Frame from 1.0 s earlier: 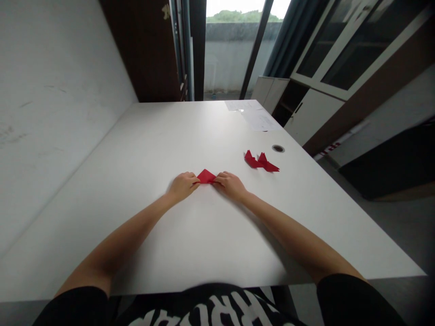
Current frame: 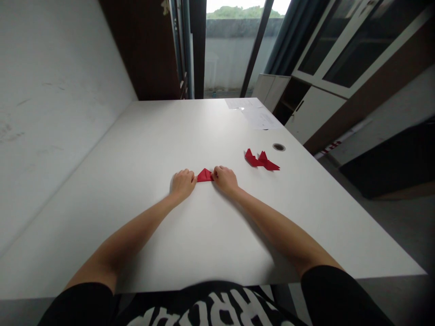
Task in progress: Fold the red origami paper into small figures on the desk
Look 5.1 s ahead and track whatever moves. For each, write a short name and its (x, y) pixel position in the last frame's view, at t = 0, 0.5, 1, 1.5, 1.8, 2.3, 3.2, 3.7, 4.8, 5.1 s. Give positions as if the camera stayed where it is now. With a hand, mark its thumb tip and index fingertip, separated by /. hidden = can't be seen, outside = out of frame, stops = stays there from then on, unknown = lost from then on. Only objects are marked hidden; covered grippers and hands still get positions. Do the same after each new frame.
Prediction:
left hand: (195, 176)/(193, 181) (203, 187)/(208, 178) (205, 192)/(206, 177) (205, 192)/(207, 177) (205, 193)/(208, 178) (206, 190)/(210, 176) (207, 191)/(210, 175) (201, 190)/(206, 177) (200, 184)/(203, 174) (203, 177)/(203, 173)
right hand: (213, 174)/(215, 175) (212, 173)/(215, 174) (213, 172)/(214, 174) (216, 174)/(214, 174) (216, 174)/(215, 174) (217, 173)/(217, 173) (212, 185)/(208, 178) (217, 186)/(215, 181) (211, 184)/(208, 175) (211, 176)/(208, 174)

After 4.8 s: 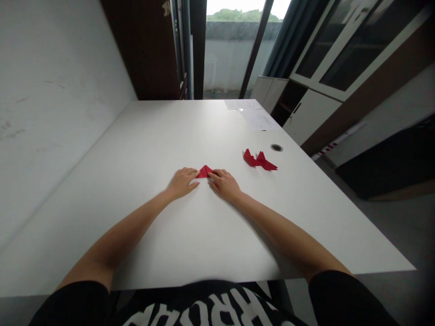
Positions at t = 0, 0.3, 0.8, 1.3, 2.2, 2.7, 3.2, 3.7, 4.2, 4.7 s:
right hand: (211, 183)/(208, 174) (210, 175)/(208, 173) (211, 175)/(207, 174) (212, 178)/(208, 175) (222, 181)/(220, 180) (208, 184)/(204, 170) (207, 172)/(201, 165) (205, 169)/(198, 164) (211, 177)/(207, 165) (210, 181)/(204, 169)

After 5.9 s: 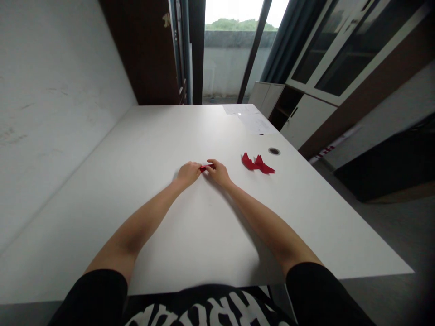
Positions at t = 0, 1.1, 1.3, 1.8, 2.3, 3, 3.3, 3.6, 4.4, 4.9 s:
red origami paper: (205, 168) (205, 170) (206, 170) (208, 169) (200, 169) (207, 170) (206, 171) (205, 174) (205, 180) (199, 170)
left hand: (202, 168)/(201, 170) (202, 167)/(206, 159) (202, 169)/(206, 160) (204, 171)/(205, 159) (197, 171)/(201, 157) (202, 172)/(209, 161) (204, 169)/(204, 157) (203, 167)/(205, 163) (204, 169)/(204, 171) (195, 162)/(194, 164)
right hand: (208, 167)/(207, 162) (210, 168)/(206, 161) (211, 169)/(207, 161) (211, 169)/(207, 162) (206, 172)/(204, 167) (215, 166)/(209, 165) (211, 165)/(209, 164) (210, 166)/(212, 172) (207, 171)/(209, 174) (214, 165)/(215, 169)

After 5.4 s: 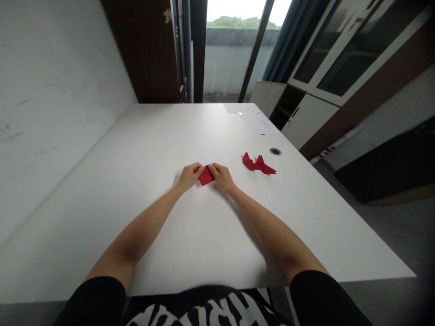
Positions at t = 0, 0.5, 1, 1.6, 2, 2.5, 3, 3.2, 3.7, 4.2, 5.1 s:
red origami paper: (207, 175) (205, 169) (206, 166) (203, 164) (205, 163) (208, 166) (208, 165) (207, 165) (198, 166) (198, 173) (198, 185)
left hand: (204, 168)/(203, 173) (201, 163)/(200, 170) (202, 163)/(201, 168) (202, 163)/(200, 167) (204, 166)/(203, 166) (208, 170)/(207, 170) (207, 168)/(206, 170) (201, 161)/(202, 169) (191, 158)/(191, 164) (194, 162)/(191, 170) (196, 174)/(196, 175)
right hand: (209, 166)/(213, 174) (211, 163)/(216, 172) (207, 166)/(209, 175) (204, 171)/(209, 178) (207, 168)/(208, 175) (216, 159)/(217, 170) (215, 160)/(218, 171) (215, 161)/(217, 172) (209, 169)/(209, 170) (209, 177)/(203, 170) (202, 187)/(198, 184)

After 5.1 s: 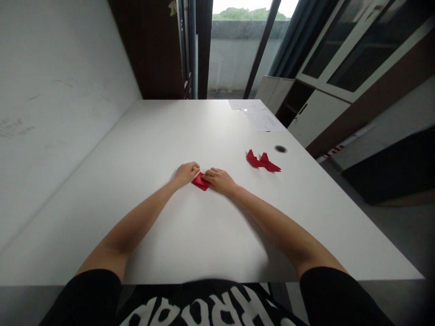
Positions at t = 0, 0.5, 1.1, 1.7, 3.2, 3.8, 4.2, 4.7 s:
left hand: (199, 170)/(200, 171) (198, 186)/(200, 186) (197, 185)/(198, 187) (197, 184)/(196, 186) (198, 184)/(200, 184) (202, 187)/(204, 186) stops
right hand: (205, 182)/(201, 180) (206, 187)/(201, 184) (208, 185)/(207, 186) (210, 183)/(211, 186) (209, 181)/(210, 182) (210, 179)/(210, 181) (211, 187)/(212, 186) (211, 184)/(209, 182)

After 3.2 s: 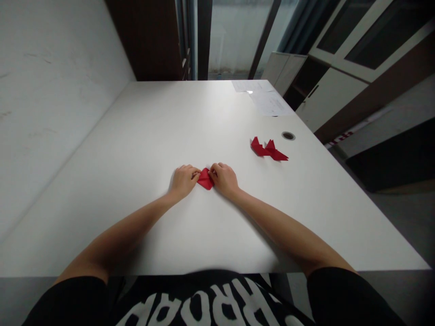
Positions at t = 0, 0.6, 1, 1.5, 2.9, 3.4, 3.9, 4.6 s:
left hand: (199, 174)/(201, 174) (203, 177)/(205, 177) (202, 177)/(204, 176) (202, 180)/(207, 176) (203, 197)/(206, 178) (195, 197)/(199, 179) (198, 193)/(202, 180) (197, 192)/(201, 179)
right hand: (211, 172)/(211, 173) (212, 170)/(212, 171) (213, 178)/(213, 176) (213, 174)/(211, 172) (221, 173)/(218, 170) (213, 188)/(210, 177) (207, 188)/(203, 175) (207, 180)/(203, 167)

